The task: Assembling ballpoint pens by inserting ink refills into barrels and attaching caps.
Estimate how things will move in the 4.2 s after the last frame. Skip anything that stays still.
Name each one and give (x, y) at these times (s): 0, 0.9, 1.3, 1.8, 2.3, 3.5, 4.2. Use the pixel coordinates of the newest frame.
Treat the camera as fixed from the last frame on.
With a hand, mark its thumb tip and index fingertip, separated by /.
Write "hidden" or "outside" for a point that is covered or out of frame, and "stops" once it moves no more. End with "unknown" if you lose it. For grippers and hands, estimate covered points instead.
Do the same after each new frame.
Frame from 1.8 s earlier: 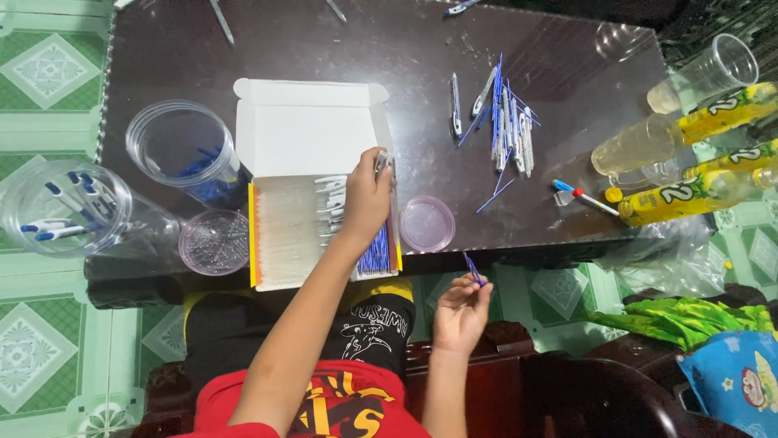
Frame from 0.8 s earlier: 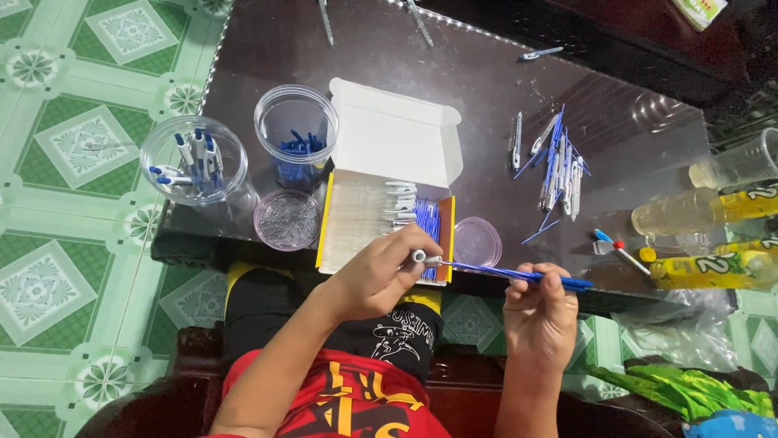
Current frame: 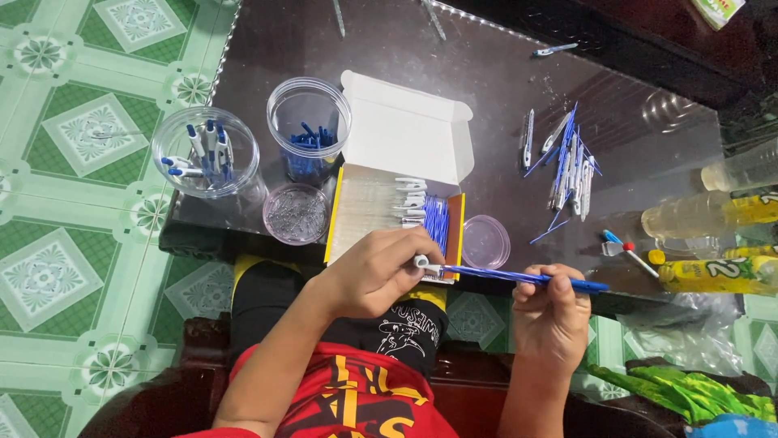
clear pen barrel with white clip: (433, 270) (426, 275) (426, 278) (455, 280) hidden (471, 311) (468, 295)
clear pen barrel with white clip: (421, 262) (430, 268) (434, 271) (456, 272) (455, 275) (456, 297) (449, 284)
blue ink refill with push button: (525, 279) (524, 286) (523, 287) (518, 266) (503, 278) (503, 302) (490, 290)
blue ink refill with push button: (525, 276) (524, 282) (523, 284) (518, 262) (495, 272) (478, 272) (473, 256)
left hand: (417, 268)/(436, 265) (420, 282)/(443, 263) (426, 281)/(442, 264) (448, 281)/(477, 254) (462, 289)/(474, 283) (467, 311)/(492, 310) (463, 295)/(481, 293)
right hand: (556, 278)/(553, 276) (549, 284)/(543, 282) (530, 279)/(525, 276) (495, 264)/(495, 264) (465, 285)/(461, 261) (525, 292)/(515, 287) (488, 283)/(482, 287)

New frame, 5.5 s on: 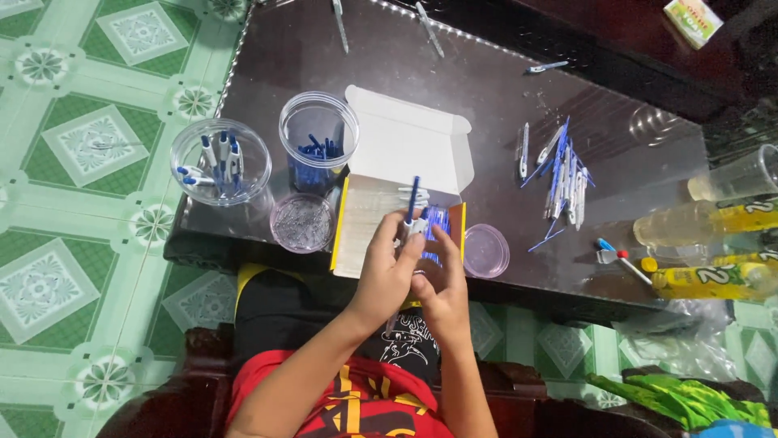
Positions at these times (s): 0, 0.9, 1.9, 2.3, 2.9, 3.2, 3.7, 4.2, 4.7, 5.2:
clear pen barrel with white clip: (419, 235) (430, 272) (426, 321) (420, 335) (411, 337) (389, 331) (141, 146) hidden hidden hidden
clear pen barrel with white clip: (406, 231) (379, 257) (369, 283) (357, 299) (351, 309) (318, 320) (19, 165) (131, 176) (321, 299) (333, 306)
blue ink refill with push button: (424, 224) (439, 283) (441, 329) (438, 343) (429, 344) (415, 339) (149, 147) hidden hidden hidden
blue ink refill with push button: (412, 202) (359, 252) (338, 276) (320, 299) (304, 321) (275, 360) outside (119, 146) (398, 295) (413, 303)
left hand: (420, 233)/(421, 210) (416, 253)/(420, 243) (418, 304)/(396, 309) (409, 323)/(388, 322) (396, 331)/(397, 321) (369, 334)/(371, 322) (58, 105)/(62, 122) (174, 169)/(129, 160) (371, 307)/(388, 278) (371, 309)/(386, 298)
right hand: (412, 278)/(435, 225) (460, 303)/(461, 294) (473, 350)/(470, 339) (468, 359)/(470, 347) (459, 362)/(458, 347) (442, 348)/(447, 336) (419, 297)/(419, 281) (405, 277)/(408, 259) (425, 301)/(416, 288) (438, 293)/(448, 320)

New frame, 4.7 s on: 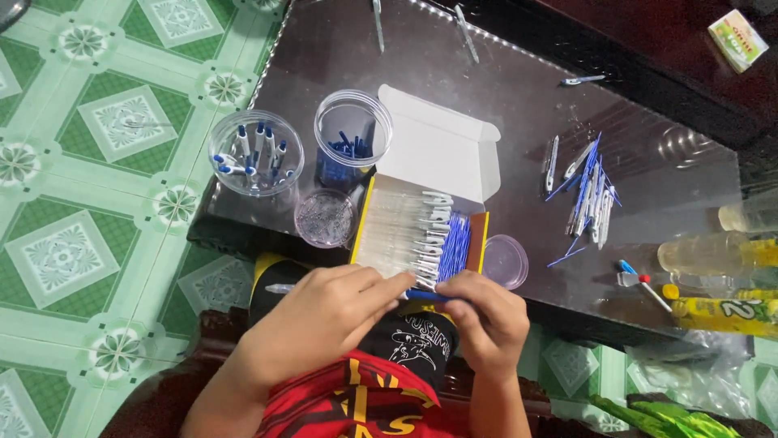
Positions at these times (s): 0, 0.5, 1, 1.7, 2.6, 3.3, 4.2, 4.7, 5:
clear pen barrel with white clip: (346, 292) (355, 300) (370, 311) (429, 320) (446, 343) (448, 408) (434, 421) (434, 404) (449, 398)
blue ink refill with push button: (423, 296) (436, 305) (459, 329) (458, 328) (471, 346) (470, 410) (452, 424) (454, 407) (465, 399)
left hand: (394, 305)/(413, 278) (392, 306)/(408, 297) (401, 325)/(427, 315) (379, 316)/(369, 279) (369, 334)/(380, 315) (351, 396)/(360, 372) (339, 394)/(349, 371) (309, 395)/(363, 361) (374, 381)/(389, 362)
right hand: (451, 304)/(440, 290) (463, 298)/(468, 326) (488, 332)/(469, 341) (553, 354)/(525, 363) (564, 365)/(543, 356) (570, 437)/(537, 421) (527, 435)/outside outside/(529, 425) outside/(544, 420)

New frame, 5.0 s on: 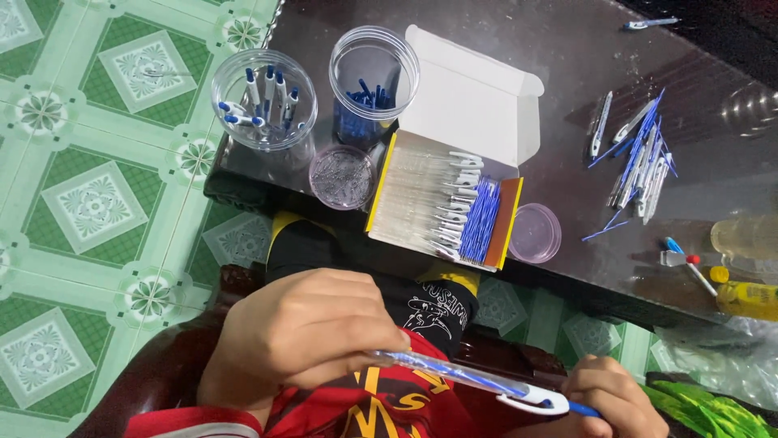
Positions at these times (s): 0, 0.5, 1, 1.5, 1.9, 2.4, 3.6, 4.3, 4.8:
clear pen barrel with white clip: (466, 378) (478, 383) (477, 377) (467, 371) (453, 359) (448, 350) (442, 322) (445, 334) (424, 311)
blue ink refill with push button: (484, 382) (493, 385) (495, 381) (490, 375) (480, 365) (474, 359) (465, 334) (465, 343) (442, 320)
left hand: (384, 365)/(402, 344) (386, 370)/(415, 351) (391, 372)/(408, 351) (383, 360)/(406, 343) (382, 341)/(393, 322) (372, 312)/(384, 307) (409, 306)/(398, 286) (409, 317)/(395, 297) (404, 314)/(403, 259)
right hand: (595, 433)/(565, 403) (597, 415)/(572, 407) (599, 408)/(578, 395) (588, 407)/(577, 390) (581, 406)/(571, 388) (565, 404)/(571, 387) (516, 370)/(536, 367) (524, 382)/(534, 368) (540, 354)/(523, 371)

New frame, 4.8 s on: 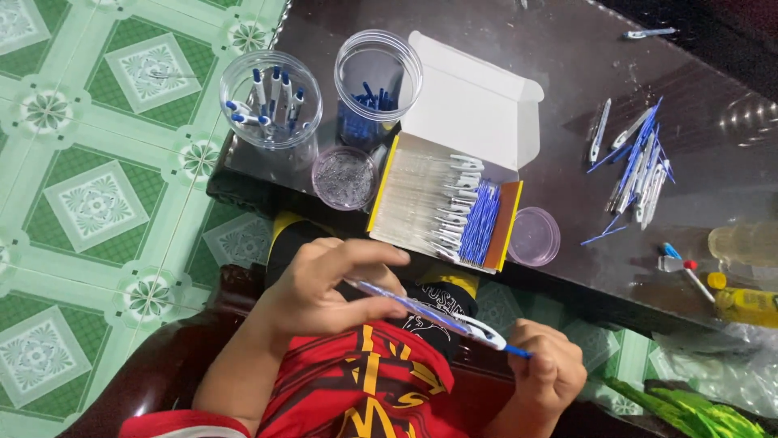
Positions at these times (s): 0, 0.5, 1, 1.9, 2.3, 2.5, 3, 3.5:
clear pen barrel with white clip: (425, 313) (418, 300) (415, 296) (422, 344) (424, 350) (417, 368) (393, 382) (390, 383)
blue ink refill with push button: (444, 321) (441, 311) (437, 309) (432, 346) (433, 352) (426, 369) (405, 383) (401, 384)
left hand: (406, 315)/(406, 259) (397, 303)/(394, 249) (395, 290)/(386, 264) (406, 343)/(401, 322) (408, 355)/(400, 329) (400, 374)/(387, 344) (361, 378)/(350, 363) (373, 389)/(355, 360)
right hand: (541, 357)/(523, 374) (511, 354)/(512, 348) (530, 361)/(498, 373) (529, 380)/(509, 390) (537, 401)/(507, 396) (529, 431)/(504, 401) (518, 425)/(508, 396) (506, 421)/(501, 392)

